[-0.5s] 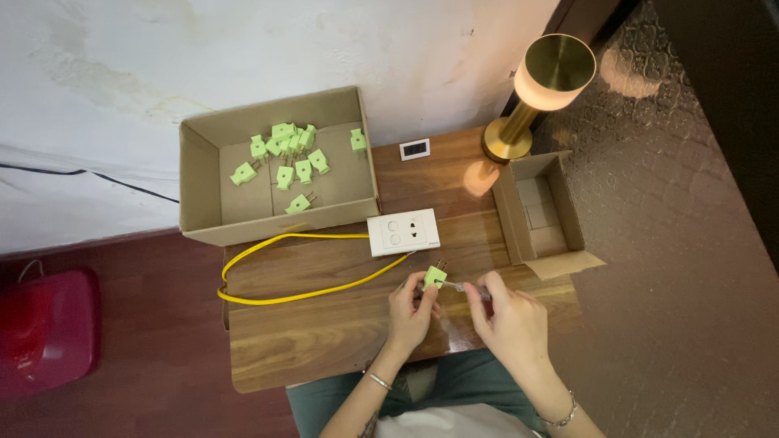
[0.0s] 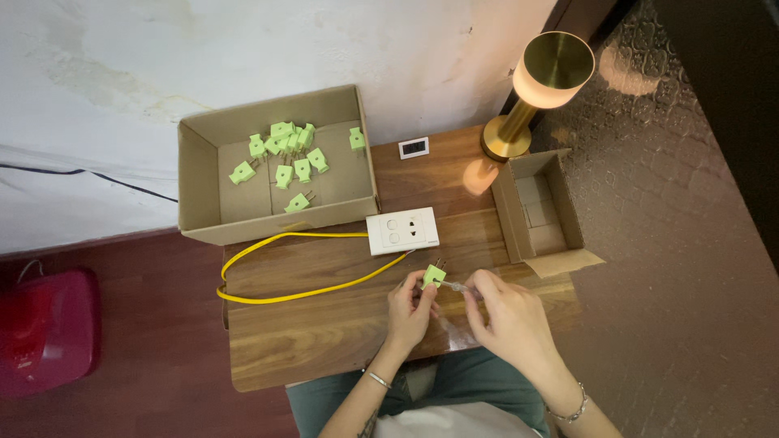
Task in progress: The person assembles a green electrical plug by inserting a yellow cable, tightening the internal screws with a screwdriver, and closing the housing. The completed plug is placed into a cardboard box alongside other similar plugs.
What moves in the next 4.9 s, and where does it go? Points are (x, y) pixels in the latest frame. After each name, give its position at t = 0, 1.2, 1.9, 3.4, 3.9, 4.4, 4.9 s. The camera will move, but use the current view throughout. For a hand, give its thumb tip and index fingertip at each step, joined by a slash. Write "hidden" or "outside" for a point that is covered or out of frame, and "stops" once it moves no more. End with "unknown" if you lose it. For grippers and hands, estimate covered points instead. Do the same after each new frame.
clear-handled screwdriver: (465, 288) (467, 292) (464, 292) (463, 288) (492, 289) (477, 255) (475, 253)
right hand: (471, 297)/(475, 296) (468, 300)/(472, 297) (462, 298)/(467, 297) (461, 295)/(468, 288) (493, 297)/(501, 296) (478, 269)/(488, 275) (518, 289)/(523, 291)

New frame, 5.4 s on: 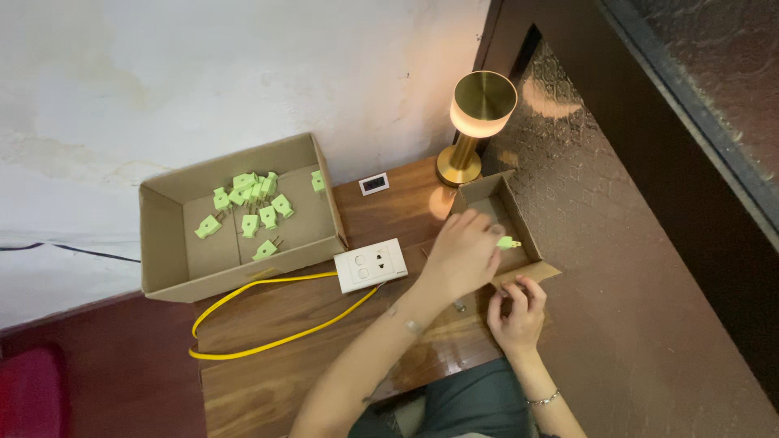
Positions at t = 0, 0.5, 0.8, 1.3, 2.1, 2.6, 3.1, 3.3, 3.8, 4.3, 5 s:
green electrical plug: (506, 243) hidden hidden hidden (498, 267) stops
left hand: (497, 252)/(492, 244) (506, 255)/(508, 255) (506, 258)/(506, 261) (509, 252)/(510, 259) (409, 343)/(425, 329) (368, 348)/(381, 333) (315, 315)/(328, 299) (272, 280)/(282, 264) (254, 211)/(252, 202) (250, 201)/(252, 196) (255, 201)/(255, 196)
right hand: (502, 293)/(506, 284) (505, 292)/(499, 287) (507, 293)/(498, 288) (506, 294)/(507, 284) (462, 316)/(451, 303) (436, 271)/(445, 238) (439, 283)/(436, 258) stops

